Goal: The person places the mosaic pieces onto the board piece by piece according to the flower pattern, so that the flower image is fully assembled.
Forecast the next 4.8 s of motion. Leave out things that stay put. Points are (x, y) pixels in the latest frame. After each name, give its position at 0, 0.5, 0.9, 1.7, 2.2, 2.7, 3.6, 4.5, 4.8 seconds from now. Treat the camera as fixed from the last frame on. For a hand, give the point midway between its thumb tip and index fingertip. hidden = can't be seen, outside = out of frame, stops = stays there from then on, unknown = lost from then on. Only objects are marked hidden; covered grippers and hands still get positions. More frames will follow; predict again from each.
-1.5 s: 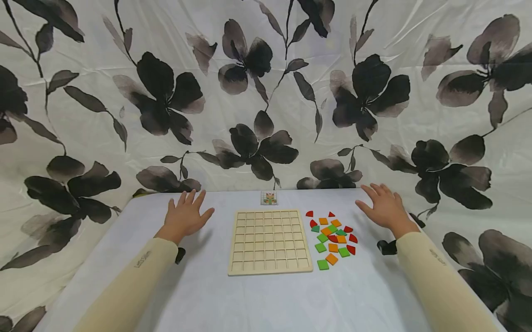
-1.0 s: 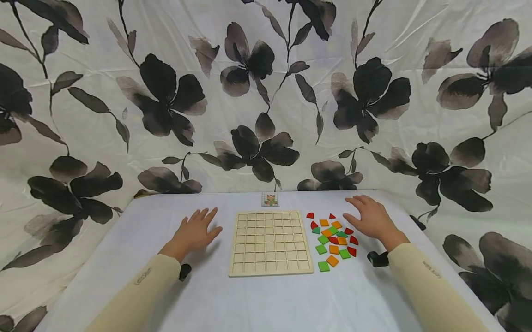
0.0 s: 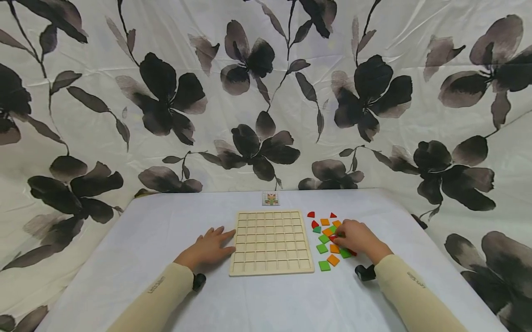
red quarter-circle tile: (333, 238) (333, 234) (321, 218) (282, 219) (259, 222) stops
red quarter-circle tile: (312, 215) (312, 215) (312, 215) (312, 215) (312, 215) (312, 215) (310, 215) (278, 224) (278, 224)
right hand: (325, 239) (326, 235) (309, 219) (272, 215) (250, 217) (252, 220) (302, 215) (269, 220) (269, 222)

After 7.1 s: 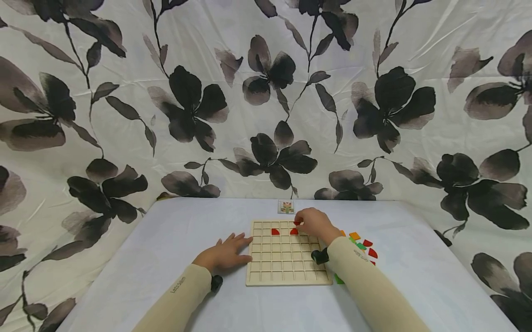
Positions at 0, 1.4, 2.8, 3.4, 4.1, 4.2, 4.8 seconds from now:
red triangle tile: (297, 224) (284, 230) stops
orange square tile: hidden hidden (341, 233) (316, 227) (286, 239) stops
right hand: (288, 225) (277, 228) (330, 234) (305, 227) (276, 239) stops

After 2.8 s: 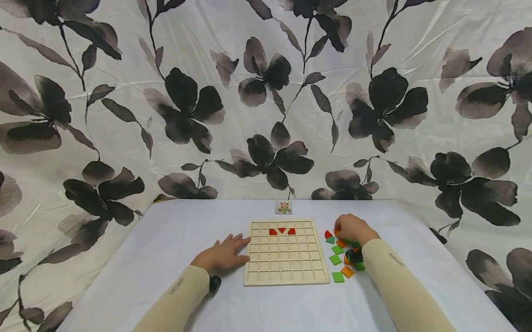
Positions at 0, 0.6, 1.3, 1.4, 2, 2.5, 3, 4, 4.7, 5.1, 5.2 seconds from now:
orange square tile: (338, 232) (313, 226) (284, 239) stops
orange square tile: (352, 235) (352, 235) (352, 235) (352, 235) (352, 235) (352, 235) (350, 234) (347, 231) (307, 234) (294, 239) (293, 239)
right hand: (327, 234) (302, 227) (274, 239) (274, 240) (273, 239) (284, 233) (323, 228) (335, 231) (296, 233) (286, 238) (285, 238)

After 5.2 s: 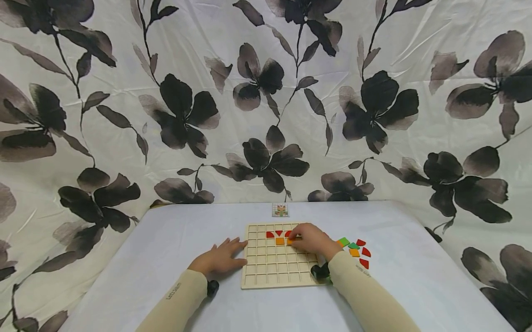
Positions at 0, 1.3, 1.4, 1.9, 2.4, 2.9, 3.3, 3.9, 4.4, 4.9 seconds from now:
orange square tile: (338, 245) (338, 245) (338, 245) (338, 245) (334, 240) (307, 239) (284, 240) (270, 242) stops
right hand: (282, 241) (312, 236) (317, 238) (328, 245) (322, 242) (295, 237) (275, 240) (261, 241) (262, 242) (291, 230)

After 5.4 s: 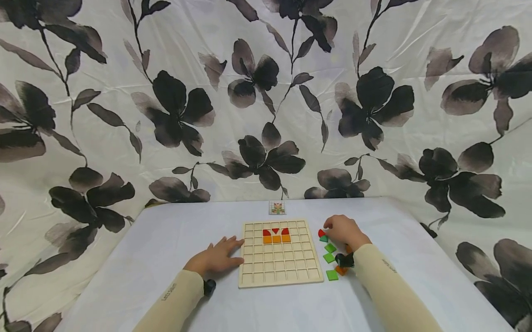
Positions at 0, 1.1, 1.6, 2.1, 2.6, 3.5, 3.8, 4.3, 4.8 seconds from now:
orange square tile: hidden hidden (307, 235) (281, 245) stops
right hand: (317, 229) (331, 243) (296, 236) (272, 248) (267, 248) (278, 241) (299, 236) (317, 238) (316, 239)

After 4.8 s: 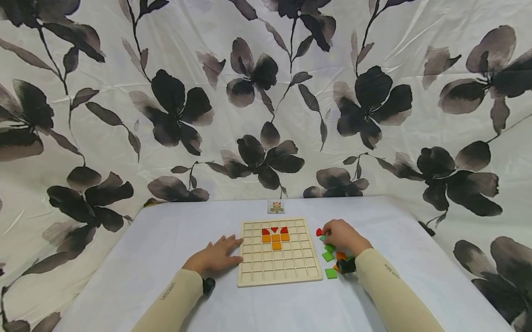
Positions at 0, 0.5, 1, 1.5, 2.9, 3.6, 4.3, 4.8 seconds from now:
teal quarter-circle tile: (323, 237) (312, 232) (288, 244) (285, 245) (286, 245) (286, 245) hidden hidden
teal quarter-circle tile: hidden hidden hidden hidden (348, 240) (330, 235) (278, 238) (266, 243)
right hand: (315, 238) (300, 233) (281, 238) (278, 243) (339, 240) (318, 235) (268, 239) (258, 247)

